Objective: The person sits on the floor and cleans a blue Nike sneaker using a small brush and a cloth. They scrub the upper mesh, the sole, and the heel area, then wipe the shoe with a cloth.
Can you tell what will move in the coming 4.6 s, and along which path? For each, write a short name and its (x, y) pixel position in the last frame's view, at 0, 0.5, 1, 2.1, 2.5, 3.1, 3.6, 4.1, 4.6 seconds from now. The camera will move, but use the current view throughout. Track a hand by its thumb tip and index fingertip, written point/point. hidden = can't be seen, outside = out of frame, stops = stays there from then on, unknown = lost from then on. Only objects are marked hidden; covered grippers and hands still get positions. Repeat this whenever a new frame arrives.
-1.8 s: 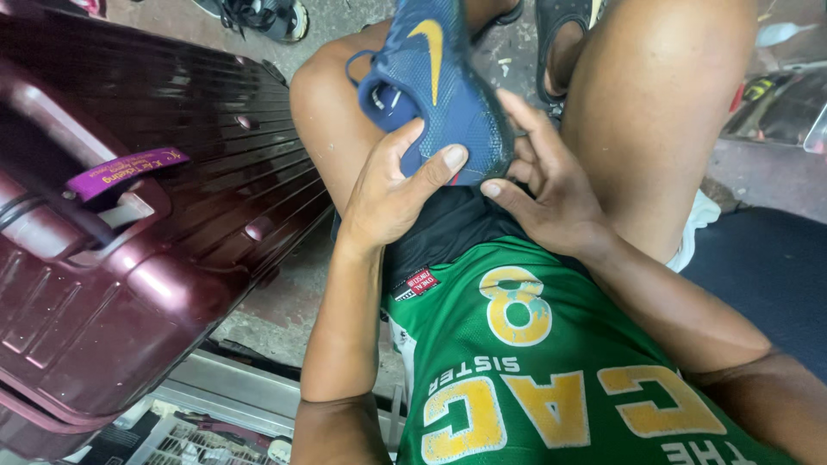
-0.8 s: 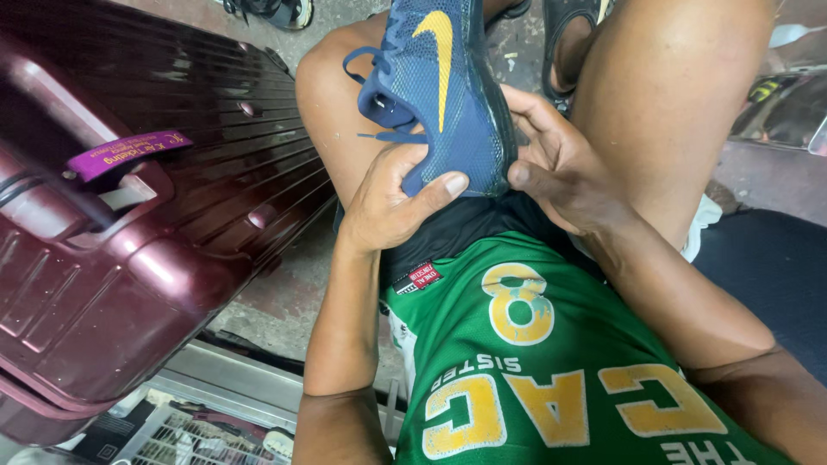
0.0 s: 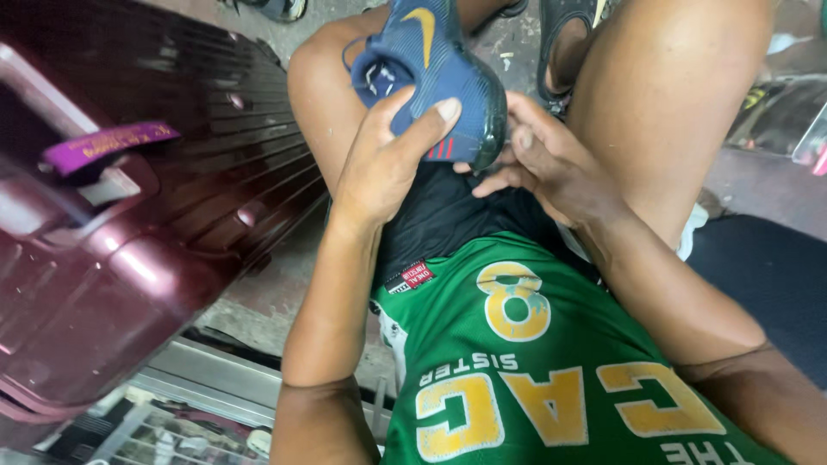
blue Nike sneaker with yellow swoosh: (430, 80) (432, 89) (432, 89) (442, 90) (433, 80) (426, 91) (427, 90) (439, 93) (437, 104)
left hand: (455, 109)/(468, 107) (448, 96)/(471, 92) (469, 127)/(463, 137) (449, 171)/(458, 158) (447, 163)/(454, 149) (448, 154)/(456, 127) (471, 160)/(459, 135) (489, 154)/(470, 150) (460, 156)/(468, 133)
right hand: (511, 127)/(479, 90) (491, 159)/(516, 77) (483, 170)/(498, 164) (497, 173)/(490, 85) (473, 179)/(482, 78) (492, 142)/(491, 83) (490, 163)/(500, 124) (507, 149)/(507, 124) (499, 157)/(509, 150)

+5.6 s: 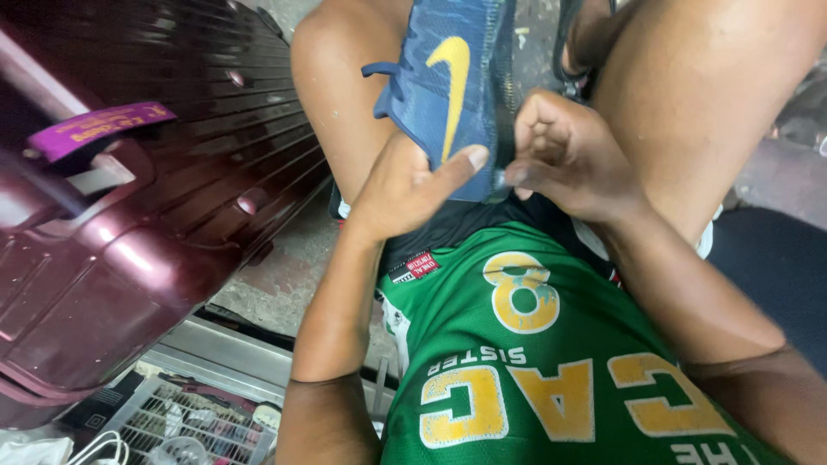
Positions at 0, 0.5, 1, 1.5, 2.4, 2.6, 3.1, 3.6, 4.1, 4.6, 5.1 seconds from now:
blue Nike sneaker with yellow swoosh: (452, 88) (468, 78) (476, 76) (467, 72) (462, 87) (466, 94) (474, 101) (472, 110) (459, 111) (449, 105) (442, 98)
left hand: (476, 158)/(472, 116) (494, 145)/(487, 114) (491, 130)/(484, 98) (496, 118)/(480, 88) (481, 119)/(479, 85) (467, 122)/(468, 72) (478, 128)/(481, 94) (484, 179)/(485, 117) (460, 173)/(471, 128) (454, 141)/(463, 117) (441, 127)/(455, 107)
right hand: (494, 170)/(526, 150) (515, 133)/(531, 127) (511, 122)/(535, 117) (530, 98)/(539, 106) (508, 127)/(530, 124) (512, 131)/(525, 137) (501, 157)/(523, 150) (493, 160)/(524, 156) (488, 184)/(509, 152) (473, 207)/(502, 144) (499, 147)/(505, 127)

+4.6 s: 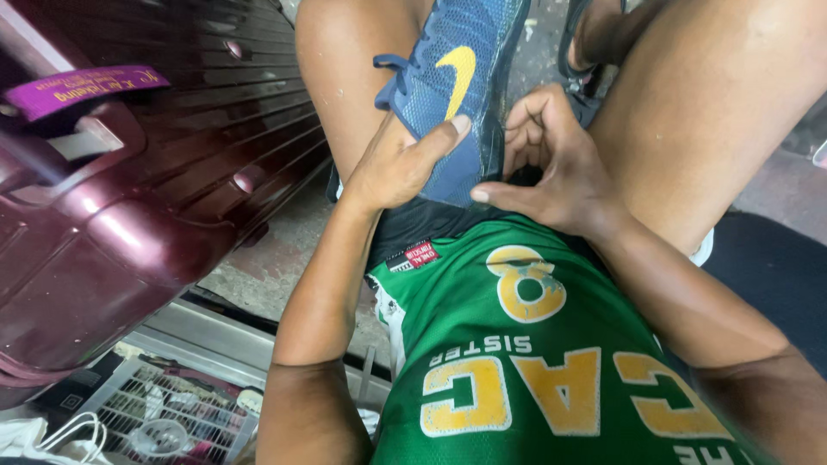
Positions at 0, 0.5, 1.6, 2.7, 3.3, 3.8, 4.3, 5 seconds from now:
blue Nike sneaker with yellow swoosh: (459, 85) (451, 78) (452, 65) (476, 89) (464, 91) (451, 81) (451, 84) (425, 158)
left hand: (462, 124)/(472, 100) (448, 108)/(464, 88) (459, 122)/(453, 69) (469, 139)/(470, 89) (458, 131)/(457, 89) (428, 134)/(440, 91) (439, 149)/(444, 110) (401, 257)/(369, 240)
right hand: (478, 195)/(513, 129) (509, 132)/(516, 112) (496, 114)/(530, 51) (511, 112)/(533, 112) (472, 137)/(517, 116) (517, 91)/(521, 58) (514, 92)/(546, 58) (469, 146)/(479, 141)

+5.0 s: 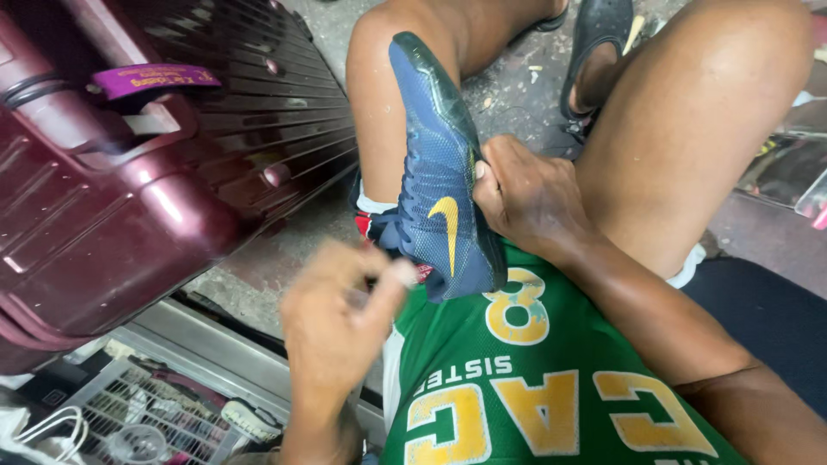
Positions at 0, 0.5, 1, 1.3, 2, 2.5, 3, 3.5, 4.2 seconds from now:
blue Nike sneaker with yellow swoosh: (442, 174) (451, 169) (449, 157) (434, 172) (425, 182) (434, 176) (438, 171) (442, 172) (444, 164)
left hand: (416, 259)/(388, 242) (407, 254)/(397, 263) (457, 236)/(452, 206) (407, 220)/(425, 199) (406, 218)/(429, 198) (416, 236)/(434, 197) (422, 235)/(447, 190) (444, 237)/(449, 186) (456, 235)/(465, 176)
right hand: (482, 167)/(491, 163) (490, 165)/(500, 163) (485, 166)/(502, 165) (481, 172)/(484, 179) (453, 184)/(478, 184) (458, 184)/(484, 182) (478, 140)/(488, 170) (490, 133)/(486, 171) (494, 112)/(500, 163)

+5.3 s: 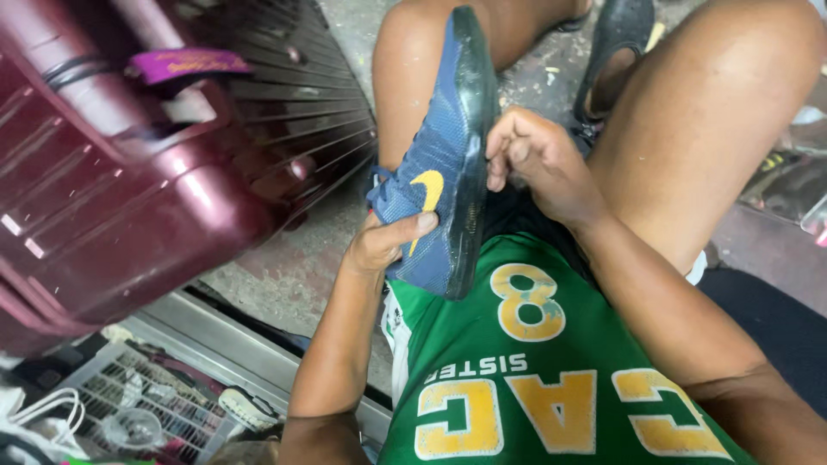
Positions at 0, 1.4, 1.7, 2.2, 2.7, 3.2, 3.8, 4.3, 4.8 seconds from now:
blue Nike sneaker with yellow swoosh: (442, 158) (467, 145) (479, 139) (469, 94) (523, 73) (523, 95) (524, 113) (499, 136) (460, 161)
left hand: (429, 226)/(450, 177) (474, 229)/(478, 196) (472, 218)/(489, 176) (456, 149)/(471, 112) (531, 178)/(538, 140) (519, 181)/(532, 154) (510, 179)/(517, 145) (440, 214)/(455, 160) (415, 190)/(424, 145)
right hand: (491, 153)/(499, 159) (551, 126)/(489, 88) (539, 159)/(503, 76) (542, 136)/(524, 85) (716, 36)/(598, 12) outside (711, 51)/outside (600, 152)/(637, 89) (634, 166)/(571, 131)

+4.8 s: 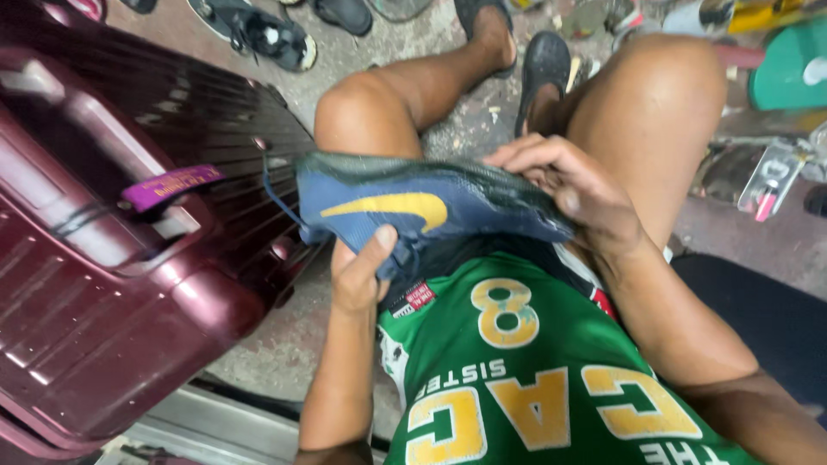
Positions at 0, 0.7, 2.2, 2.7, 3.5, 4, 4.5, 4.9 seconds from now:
blue Nike sneaker with yellow swoosh: (420, 207) (409, 200) (456, 213) (455, 208) (462, 206) (458, 205) (457, 203) (442, 201)
left hand: (385, 237)/(389, 194) (413, 222)/(421, 197) (490, 278)/(377, 219) (497, 278)/(399, 220) (500, 274)/(405, 216) (497, 275)/(405, 217) (418, 197)/(395, 186) (445, 189)/(440, 183)
right hand: (563, 194)/(510, 169) (499, 223)/(498, 199) (523, 283)/(512, 268) (521, 281)/(511, 253) (518, 281)/(518, 206) (512, 304)/(519, 205) (521, 255)/(507, 191) (508, 264)/(497, 195)

